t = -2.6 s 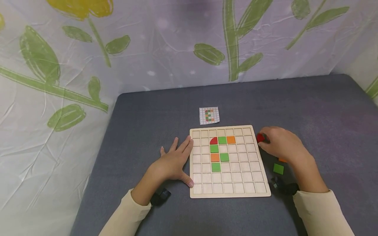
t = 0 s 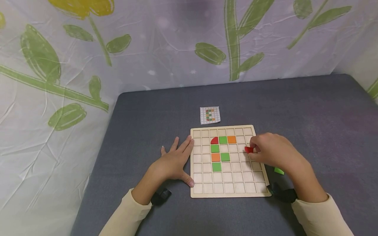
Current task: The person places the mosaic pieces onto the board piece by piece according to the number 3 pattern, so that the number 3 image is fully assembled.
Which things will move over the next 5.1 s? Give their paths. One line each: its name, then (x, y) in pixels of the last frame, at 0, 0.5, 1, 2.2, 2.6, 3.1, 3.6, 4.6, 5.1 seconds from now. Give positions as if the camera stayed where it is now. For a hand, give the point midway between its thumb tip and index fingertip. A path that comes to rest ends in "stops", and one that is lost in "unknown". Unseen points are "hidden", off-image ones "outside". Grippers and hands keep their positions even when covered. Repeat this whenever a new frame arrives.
red quarter-circle mosaic tile: (249, 150) (240, 157) (230, 168) (216, 177) (215, 178) (216, 178) stops
right hand: (246, 154) (239, 161) (230, 169) (217, 179) stops

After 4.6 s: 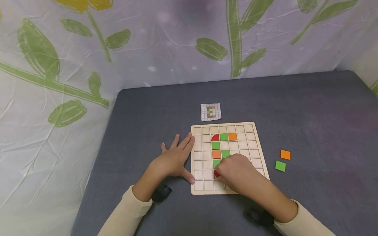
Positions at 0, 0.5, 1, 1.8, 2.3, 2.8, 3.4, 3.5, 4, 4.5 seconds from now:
green square mosaic tile: (281, 166) (281, 166) (281, 166) (281, 166) (280, 167) (280, 168) (272, 169) (269, 170) (260, 171) (252, 173)
right hand: (218, 175) (218, 176) (220, 176) (274, 173) (275, 172) (275, 172) (268, 172) (265, 173) (256, 174) (248, 176)

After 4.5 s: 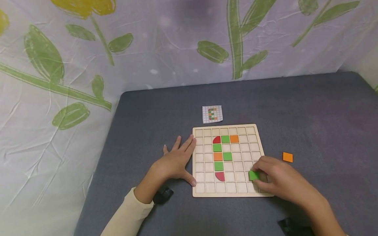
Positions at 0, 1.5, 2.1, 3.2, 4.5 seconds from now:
green square mosaic tile: (254, 176) (230, 177) stops
right hand: (250, 178) (227, 178) (227, 179) (282, 159) unknown

